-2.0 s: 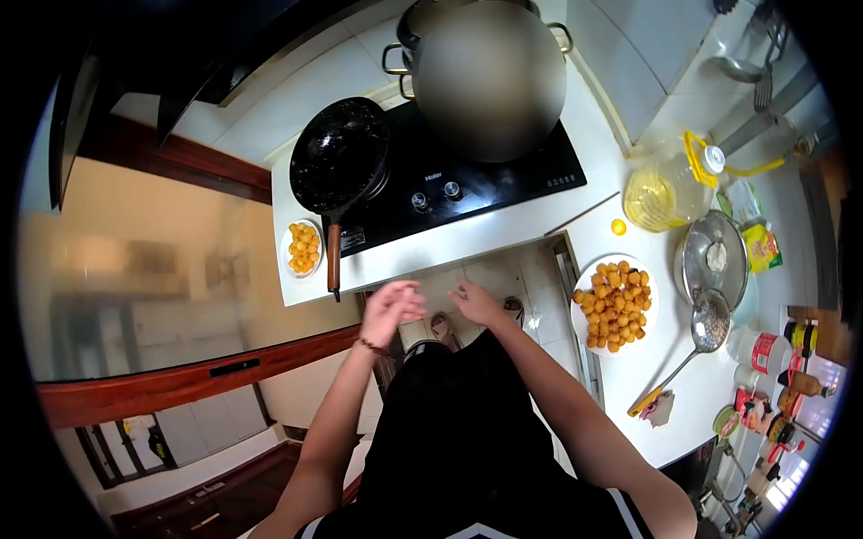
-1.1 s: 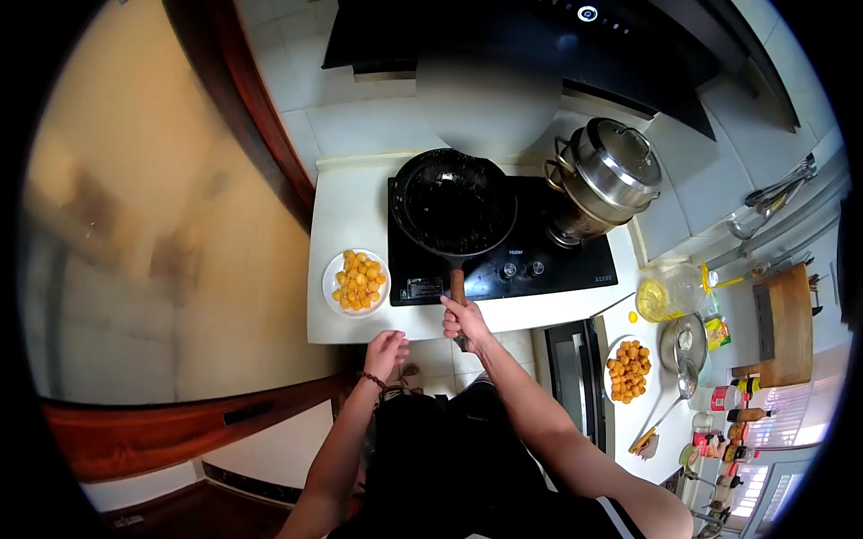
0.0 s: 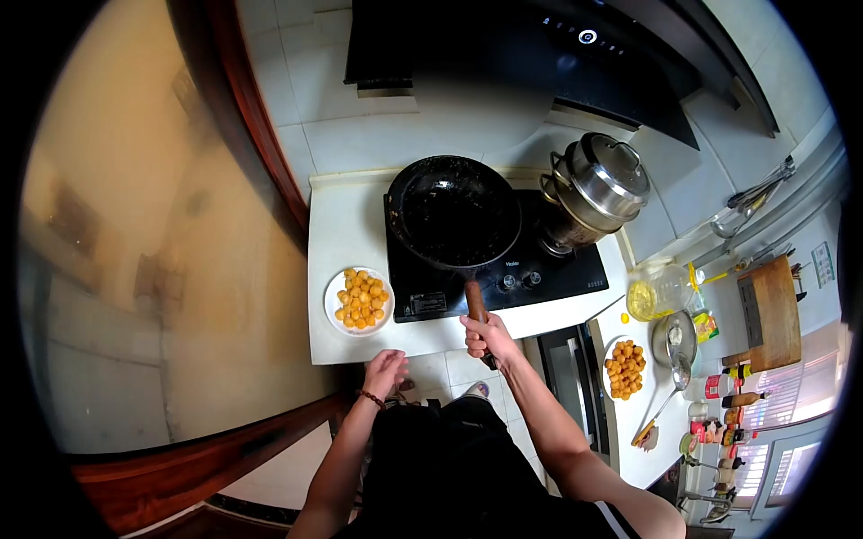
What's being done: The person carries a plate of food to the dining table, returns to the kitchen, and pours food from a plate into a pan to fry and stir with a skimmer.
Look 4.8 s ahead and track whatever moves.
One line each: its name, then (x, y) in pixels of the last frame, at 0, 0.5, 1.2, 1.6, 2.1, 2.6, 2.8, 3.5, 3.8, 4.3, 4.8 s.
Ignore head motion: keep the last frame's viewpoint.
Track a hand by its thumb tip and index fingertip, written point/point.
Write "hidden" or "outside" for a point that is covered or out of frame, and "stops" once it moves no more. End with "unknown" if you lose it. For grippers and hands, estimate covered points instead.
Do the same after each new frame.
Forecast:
large white plate of fried balls: (624, 368) (624, 368) (624, 368) (624, 368) (624, 368) (624, 368) (624, 368) (624, 368) (633, 376) (630, 375) (601, 410)
left hand: (402, 354)/(403, 355) (394, 361)/(395, 362) (391, 361)/(391, 362) (392, 361)/(392, 362) (408, 366)/(408, 367) (524, 368)/(526, 384) (606, 397)/(604, 409) (604, 365)/(600, 366) (610, 356)/(603, 356) (603, 368)/(602, 365) (566, 436)/(564, 431)
right hand: (464, 318)/(477, 324) (453, 329)/(462, 332) (452, 323)/(462, 326) (453, 321)/(462, 324) (453, 316)/(461, 320) (537, 370)/(545, 353) (605, 412)/(604, 407) (648, 427)/(643, 424) (652, 396)/(650, 395) (647, 387)/(645, 386) (631, 387)/(627, 384)

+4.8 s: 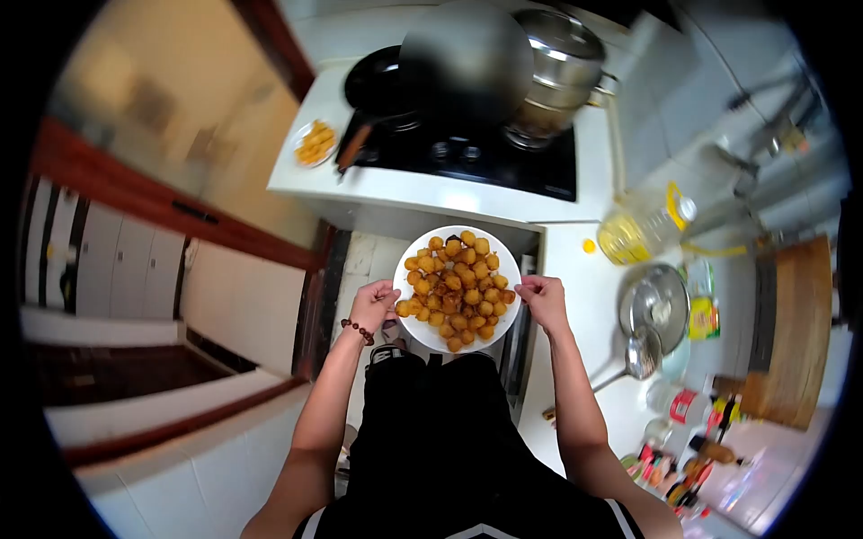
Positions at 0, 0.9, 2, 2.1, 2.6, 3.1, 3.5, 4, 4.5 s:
large white plate of fried balls: (457, 288) (207, 299) (161, 187) (161, 168) (205, 89) (293, 40) (331, 14) outside outside
left hand: (398, 293)/(402, 288) (186, 329)/(188, 326) (141, 201)/(145, 201) (142, 181)/(145, 180) (187, 96)/(189, 97) (277, 37)/(280, 39) (317, 10)/(319, 12) outside outside
right hand: (518, 287)/(516, 282) (214, 263)/(214, 262) (172, 165)/(174, 166) (173, 147)/(175, 148) (219, 75)/(221, 76) (307, 36)/(310, 37) (345, 13)/(346, 15) outside outside

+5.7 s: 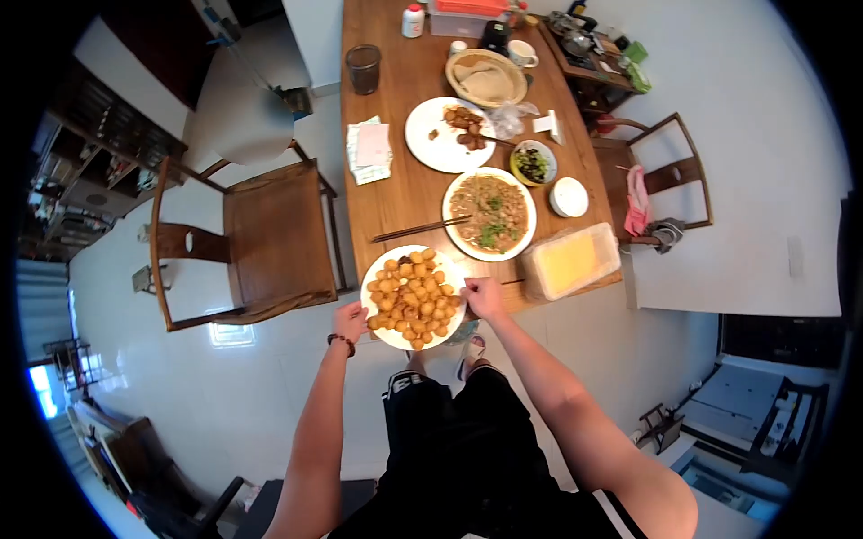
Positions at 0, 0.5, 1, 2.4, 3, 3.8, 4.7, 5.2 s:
left hand: (366, 310)/(368, 305) (348, 303)/(346, 295) (561, 361)/(557, 338) (708, 342)/(705, 340) (739, 341)/(736, 340) (769, 304)/(766, 303) (778, 250)/(775, 246) (771, 218)/(768, 217)
right hand: (464, 292)/(465, 289) (474, 279)/(480, 265) (546, 336)/(528, 335) (676, 429)/(667, 434) (706, 403)/(701, 404) (738, 373)/(734, 375) (784, 254)/(782, 251) (772, 213)/(769, 211)

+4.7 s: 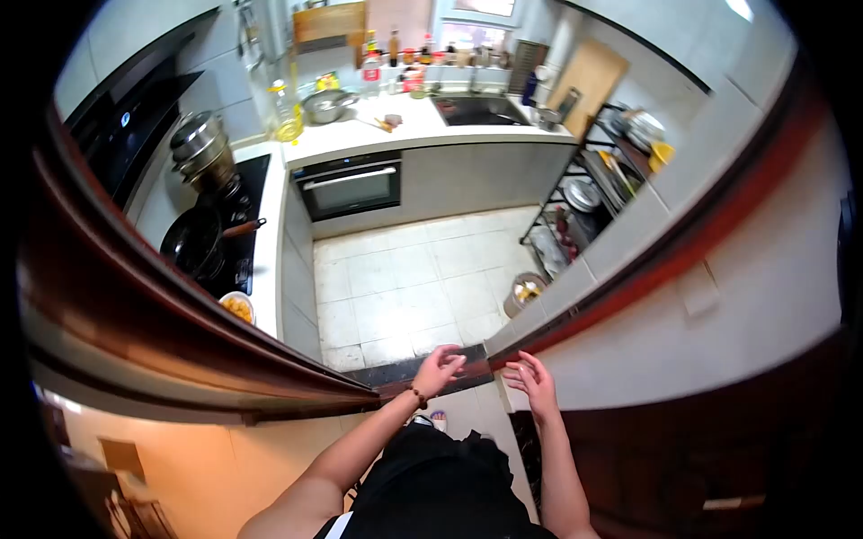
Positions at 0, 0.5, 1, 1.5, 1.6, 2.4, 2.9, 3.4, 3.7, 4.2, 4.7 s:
small white plate: (236, 310) (236, 310) (236, 310) (236, 310) (236, 310) (236, 310) (236, 310) (236, 310) (227, 322) (231, 319) (251, 291)
small batch of golden fried balls: (236, 311) (236, 311) (236, 311) (236, 311) (236, 311) (236, 311) (236, 311) (236, 311) (227, 321) (232, 320) (251, 293)
left hand: (462, 359)/(459, 349) (408, 263)/(406, 265) (305, 246)/(308, 249) (243, 241)/(249, 244) (239, 243)/(244, 246) (234, 246)/(239, 251) (243, 256)/(249, 259) (246, 326)/(254, 330) (246, 328)/(249, 334) (251, 328)/(248, 339) (272, 303)/(268, 314)
right hand: (522, 368)/(521, 354) (462, 240)/(457, 241) (355, 182)/(353, 188) (207, 183)/(192, 180) (188, 207)/(171, 205) (183, 236)/(166, 238) (252, 189)/(244, 180) (281, 191)/(273, 181) (295, 186)/(287, 175) (320, 178)/(315, 166) (329, 148)/(332, 140)

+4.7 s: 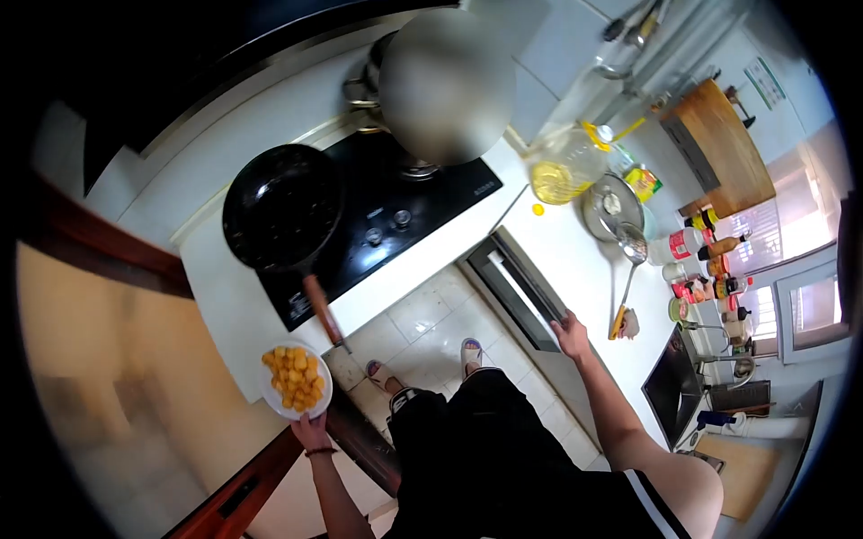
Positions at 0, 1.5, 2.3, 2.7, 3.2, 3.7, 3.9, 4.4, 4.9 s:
small white plate: (295, 380) (406, 340) (186, 267) (184, 255) (181, 255) (183, 255) (190, 244) (257, 217) (240, 221)
small batch of golden fried balls: (294, 377) (397, 331) (196, 262) (193, 253) (191, 253) (194, 255) (201, 245) (272, 219) (276, 210)
metal skimmer with yellow handle: (632, 269) (565, 213) (331, 148) (319, 146) (325, 142) (324, 142) (319, 155) (300, 210) (302, 217)
left hand: (304, 412)/(294, 401) (414, 393)/(397, 374) (178, 313)/(177, 294) (172, 300)/(173, 283) (171, 299)/(173, 282) (175, 298)/(176, 282) (178, 285)/(180, 271) (236, 226)/(229, 231) (222, 222)/(211, 230)
right hand: (554, 323)/(568, 309) (590, 298)/(589, 300) (365, 215)/(369, 228) (359, 199)/(362, 213) (367, 191)/(371, 204) (367, 184)/(371, 197) (360, 199)/(366, 212) (339, 233)/(341, 248) (341, 232)/(339, 244)

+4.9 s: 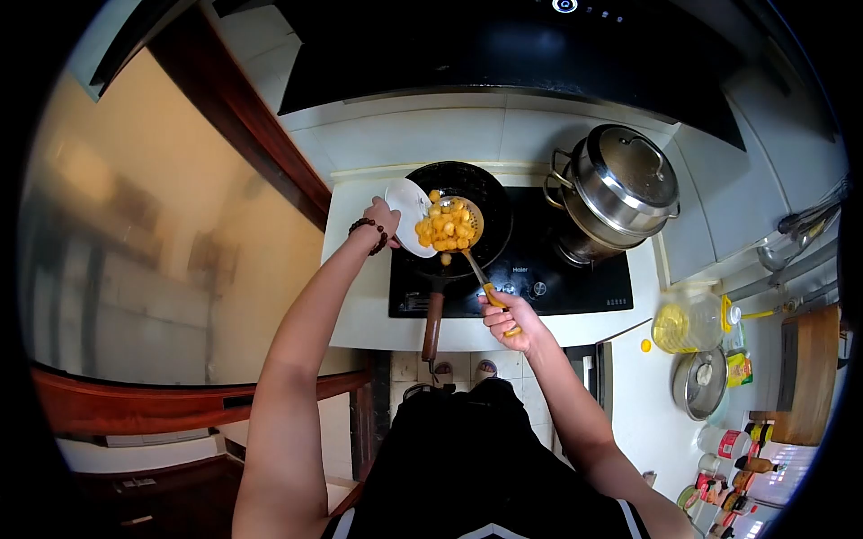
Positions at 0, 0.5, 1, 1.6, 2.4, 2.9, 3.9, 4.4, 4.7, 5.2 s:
small white plate: (411, 218) (398, 222) (343, 260) (345, 299) (357, 307) stops
small batch of golden fried balls: (445, 225) (457, 224) (445, 230) (445, 230) (445, 230) (445, 230) (445, 230) (445, 230) (425, 230) (429, 220)
metal skimmer with yellow handle: (468, 253) (493, 237) (497, 221) (481, 229) (514, 248) (577, 267) (584, 253) (529, 237) (477, 258) (452, 255)
left hand: (397, 212)/(382, 210) (377, 216)/(365, 217) (320, 284)/(322, 271) (335, 326)/(332, 315) (364, 367)/(363, 370) (517, 303)/(517, 286) (514, 294)/(497, 286) (527, 311)/(522, 303) (468, 363)/(468, 354) (411, 346)/(411, 340)
right hand: (493, 290)/(487, 299) (502, 277)/(500, 287) (510, 268)/(518, 275) (488, 273)/(491, 284) (528, 328)/(522, 333) (592, 344)/(585, 347) (603, 325)/(598, 329) (556, 310)/(555, 316) (527, 311)/(537, 318) (493, 309)/(509, 311)

